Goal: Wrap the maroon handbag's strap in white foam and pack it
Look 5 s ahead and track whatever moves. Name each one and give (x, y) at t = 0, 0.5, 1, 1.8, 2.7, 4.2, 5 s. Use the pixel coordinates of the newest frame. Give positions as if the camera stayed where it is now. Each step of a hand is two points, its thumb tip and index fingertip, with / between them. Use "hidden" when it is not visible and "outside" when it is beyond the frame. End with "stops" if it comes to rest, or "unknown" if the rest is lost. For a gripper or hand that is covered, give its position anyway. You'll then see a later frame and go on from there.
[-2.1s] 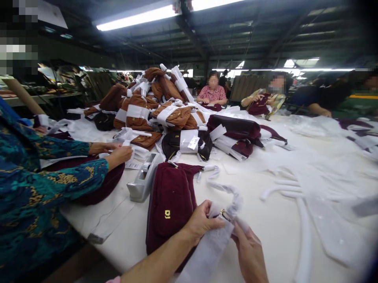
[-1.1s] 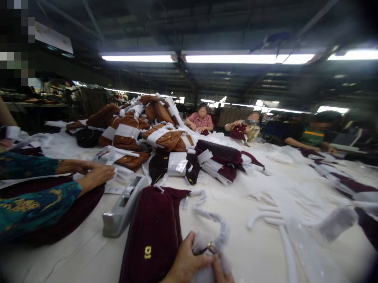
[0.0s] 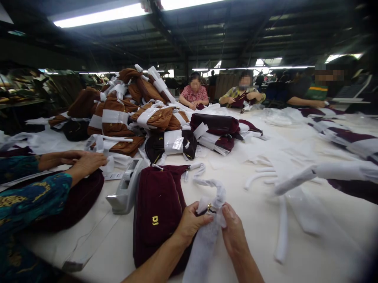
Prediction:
handbag strap in white foam sleeve: (210, 208) (215, 211) (209, 208) (209, 212) (214, 210) (206, 211) (210, 218)
small white foam piece: (221, 218) (225, 206) (227, 211) (229, 218) (225, 220) (218, 225) (215, 216)
left hand: (214, 218)/(212, 208) (219, 220)/(216, 207) (215, 214)/(209, 205) (215, 219)/(211, 207) (215, 218)/(211, 208) (212, 221)/(209, 209) (212, 226)/(210, 223)
right hand: (224, 207)/(219, 200) (220, 213)/(214, 200) (220, 213)/(215, 201) (226, 226)/(231, 211) (220, 223)/(224, 221) (229, 235)/(220, 229) (217, 220)/(216, 216)

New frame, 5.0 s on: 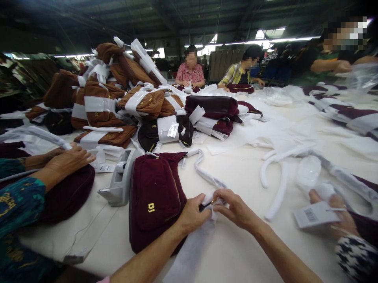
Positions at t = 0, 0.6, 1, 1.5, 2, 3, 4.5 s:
handbag strap in white foam sleeve: (209, 205) (208, 205) (205, 203) (202, 203) (207, 205) (212, 200) (216, 195)
small white foam piece: (214, 202) (210, 198) (207, 197) (208, 199) (209, 203) (212, 198) (216, 195)
left hand: (211, 212)/(209, 210) (217, 214)/(211, 206) (213, 209)/(207, 203) (213, 206)/(209, 204) (212, 205)/(210, 198) (209, 205)/(210, 189) (209, 204)/(213, 189)
right hand: (216, 206)/(215, 202) (214, 202)/(214, 202) (212, 198)/(210, 199) (202, 200)/(202, 201) (224, 215)/(217, 207) (219, 184)/(214, 195) (226, 182)/(222, 193)

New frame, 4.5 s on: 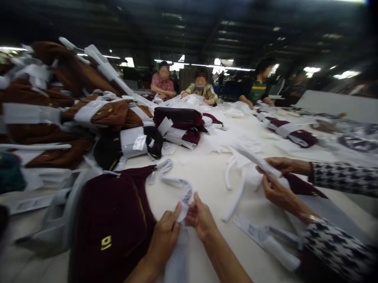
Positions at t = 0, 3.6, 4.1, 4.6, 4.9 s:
handbag strap in white foam sleeve: (183, 211) hidden (169, 213) (168, 217) (165, 217)
small white foam piece: (183, 211) hidden (169, 213) (168, 214) (164, 212)
right hand: (192, 195)/(190, 207) (280, 178)/(277, 169) (191, 201)/(187, 202) (173, 226)/(173, 224) (168, 232)/(170, 228)

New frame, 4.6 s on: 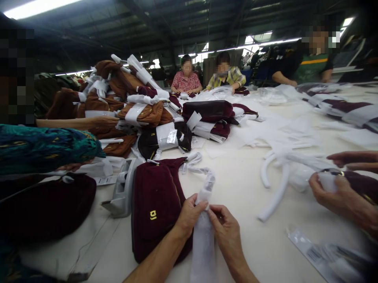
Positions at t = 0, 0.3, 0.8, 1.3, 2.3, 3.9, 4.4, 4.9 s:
handbag strap in white foam sleeve: (203, 201) (200, 201) (200, 208) (202, 201) (202, 191) (179, 173) (190, 181) (201, 188)
small white foam piece: (203, 199) (200, 197) (201, 200) (202, 196) hidden hidden hidden (200, 185)
strip of clear tape: hidden hidden hidden hidden hidden (107, 193) (103, 218) (188, 200)
right hand: (209, 210)/(208, 209) (205, 214)/(206, 212) (196, 221)/(191, 218) (212, 194)/(212, 203) (219, 212)/(215, 202) (108, 196)/(111, 199) (97, 224)/(105, 228) (183, 193)/(187, 204)

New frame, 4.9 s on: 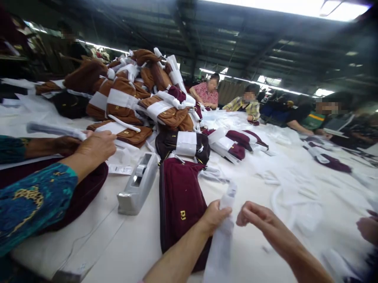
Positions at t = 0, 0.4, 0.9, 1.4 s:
strip of clear tape: (238, 219) (239, 204) (234, 202) (241, 203)
left hand: (234, 204)/(234, 206) (240, 208)/(236, 207) stops
right hand: (234, 210)/(232, 222) (241, 206)/(246, 216) (235, 201)/(244, 211) (247, 208)/(243, 205)

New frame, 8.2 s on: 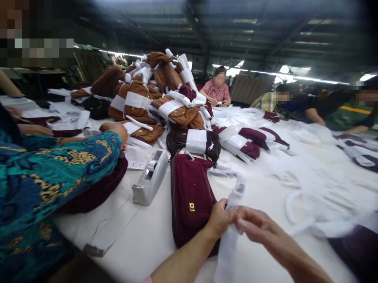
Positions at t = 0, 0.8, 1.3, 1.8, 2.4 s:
strip of clear tape: (233, 220) (243, 207) (248, 207) hidden hidden
right hand: (236, 221)/(239, 232) (246, 208)/(254, 216) (255, 210)/(257, 212) unknown

